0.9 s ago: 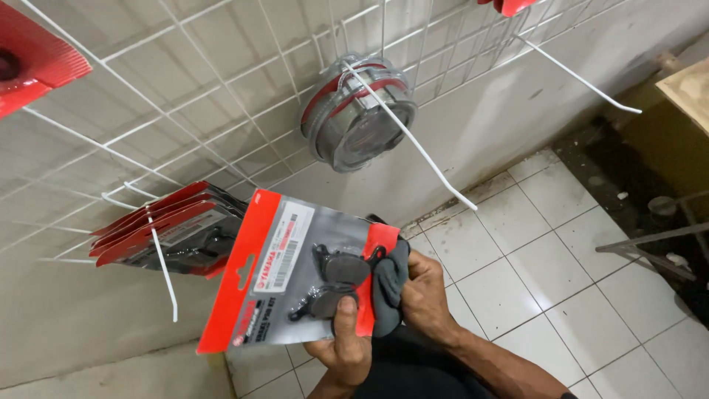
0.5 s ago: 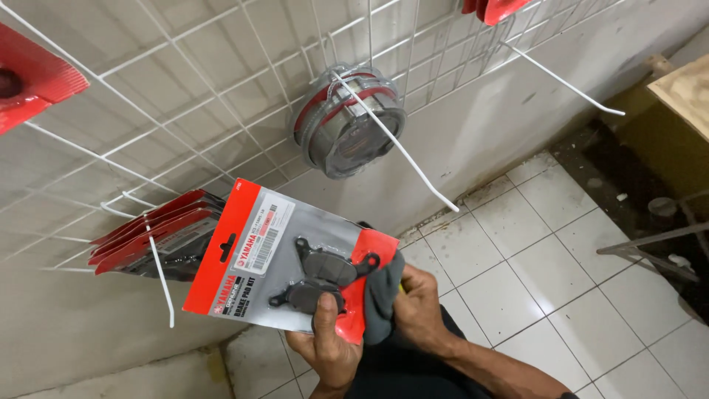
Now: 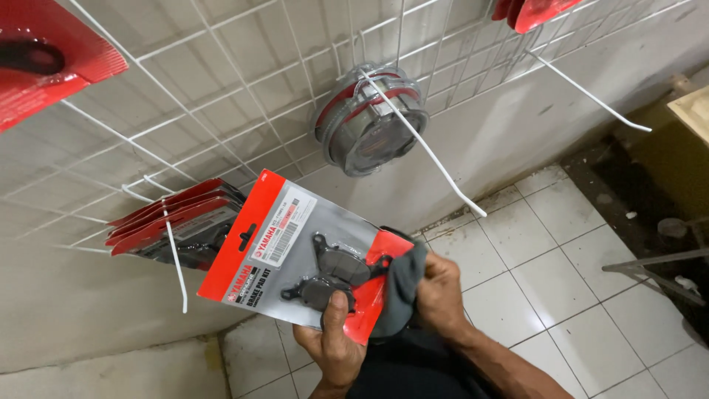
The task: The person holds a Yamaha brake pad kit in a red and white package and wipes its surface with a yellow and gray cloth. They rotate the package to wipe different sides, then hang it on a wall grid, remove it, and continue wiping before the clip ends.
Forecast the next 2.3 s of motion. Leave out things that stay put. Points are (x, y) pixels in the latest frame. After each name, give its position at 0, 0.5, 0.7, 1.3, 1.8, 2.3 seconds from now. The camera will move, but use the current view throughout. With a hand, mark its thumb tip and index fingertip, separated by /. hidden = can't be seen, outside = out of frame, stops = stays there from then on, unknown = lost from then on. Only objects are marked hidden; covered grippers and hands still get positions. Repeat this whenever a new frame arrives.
red and white Yamaha brake pad package: (307, 260) (350, 271) (375, 295) (366, 293) (361, 293) (381, 309)
yellow and gray cloth: (401, 286) (418, 270) (420, 249) (405, 245) (412, 234) (376, 252)
left hand: (338, 301)/(328, 286) (359, 316)/(364, 307) (369, 337)/(374, 323) (357, 331)/(363, 321) (352, 330)/(357, 327) (367, 341)/(366, 342)
right hand: (404, 274)/(399, 277) (409, 252)/(402, 256) (414, 228)/(410, 230) (397, 233)/(401, 236) (405, 226)/(414, 233) (386, 257)/(396, 251)

